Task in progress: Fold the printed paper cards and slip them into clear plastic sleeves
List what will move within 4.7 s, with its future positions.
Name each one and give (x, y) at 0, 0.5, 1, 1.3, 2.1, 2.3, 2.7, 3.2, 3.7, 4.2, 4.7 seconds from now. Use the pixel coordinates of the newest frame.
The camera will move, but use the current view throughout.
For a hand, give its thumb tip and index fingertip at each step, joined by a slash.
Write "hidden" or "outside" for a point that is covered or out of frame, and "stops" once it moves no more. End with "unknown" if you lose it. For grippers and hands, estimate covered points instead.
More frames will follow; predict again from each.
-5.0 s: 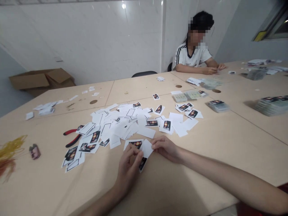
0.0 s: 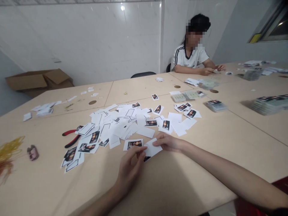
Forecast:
printed paper card with white back: (152, 149) (152, 149) (152, 148) (152, 147) (148, 146) (147, 146) (145, 143) stops
left hand: (144, 154)/(146, 149) (143, 154)/(145, 153) (144, 154)/(143, 153) (143, 153)/(142, 154) (143, 151)/(139, 150) (143, 150)/(139, 150) (141, 147)/(138, 143) (141, 146)/(140, 142) (141, 150)/(141, 149) (141, 149)/(140, 151) (141, 148)/(139, 151)

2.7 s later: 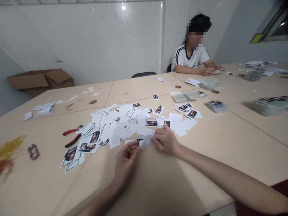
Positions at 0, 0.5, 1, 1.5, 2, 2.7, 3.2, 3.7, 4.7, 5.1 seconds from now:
left hand: (141, 147)/(138, 142) (141, 146)/(139, 142) (141, 150)/(141, 149) stops
right hand: (153, 138)/(158, 143) (153, 137)/(158, 143) (153, 137)/(157, 142) (153, 136)/(157, 141) (153, 135)/(157, 141) (154, 133)/(157, 136) (155, 131)/(158, 135) (155, 130)/(158, 134) stops

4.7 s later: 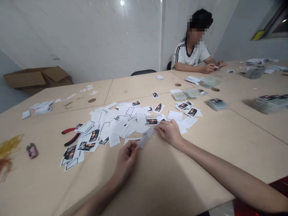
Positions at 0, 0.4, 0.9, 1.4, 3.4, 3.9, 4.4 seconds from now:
printed paper card with white back: (144, 139) (145, 139) (144, 138) (144, 138) (134, 142) (133, 142) (131, 146)
left hand: (141, 146)/(139, 148) (141, 145)/(139, 147) (141, 145)/(139, 148) (140, 145)/(139, 147) (131, 143)/(136, 146) stops
right hand: (156, 127)/(160, 132) (157, 126)/(160, 131) (157, 126)/(161, 132) (157, 126)/(162, 133) (172, 115)/(174, 114) (174, 113)/(175, 109) unknown

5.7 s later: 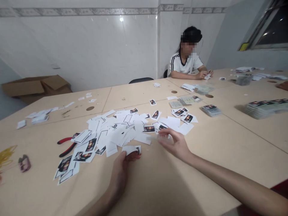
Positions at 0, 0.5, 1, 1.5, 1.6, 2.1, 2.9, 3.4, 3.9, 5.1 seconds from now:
printed paper card with white back: (130, 150) (127, 153) (136, 163) (149, 175) (149, 175) (152, 170) (151, 168) (146, 160) (153, 161) (154, 163)
clear plastic sleeve: (165, 139) (155, 158) (155, 165) (151, 160) stops
left hand: (127, 151)/(137, 154) (122, 155)/(132, 152) (135, 169)/(139, 156) (151, 188)/(147, 164) (152, 189)/(147, 165) (146, 180)/(143, 165) (139, 170)/(143, 164) (138, 163)/(139, 163) (148, 170)/(151, 170) (143, 170)/(146, 161)
right hand: (160, 142)/(157, 136) (157, 171)/(149, 144) (161, 186)/(147, 150) (149, 190)/(144, 161) (152, 185)/(145, 163) (159, 168)/(150, 165) (155, 172)/(152, 171) (155, 157)/(153, 161) (153, 161)/(153, 159) (154, 167)/(147, 163)

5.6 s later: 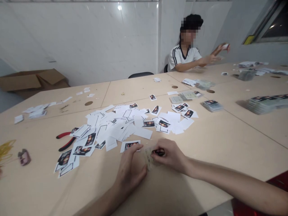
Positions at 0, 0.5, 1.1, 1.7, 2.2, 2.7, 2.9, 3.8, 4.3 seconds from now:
printed paper card with white back: (159, 153) (159, 147) (159, 155) (160, 159) stops
clear plastic sleeve: (152, 158) (154, 162) (153, 164) (155, 170) stops
left hand: (142, 165)/(142, 149) (147, 171)/(147, 151) (153, 175)/(147, 149) (157, 179)/(154, 153) stops
right hand: (153, 156)/(157, 157) (153, 149)/(155, 152) (153, 157)/(153, 158) (155, 159)/(156, 166) (155, 158)/(156, 167) (155, 158)/(155, 166) (155, 157)/(154, 166) (156, 157)/(157, 166) (156, 158)/(158, 167)

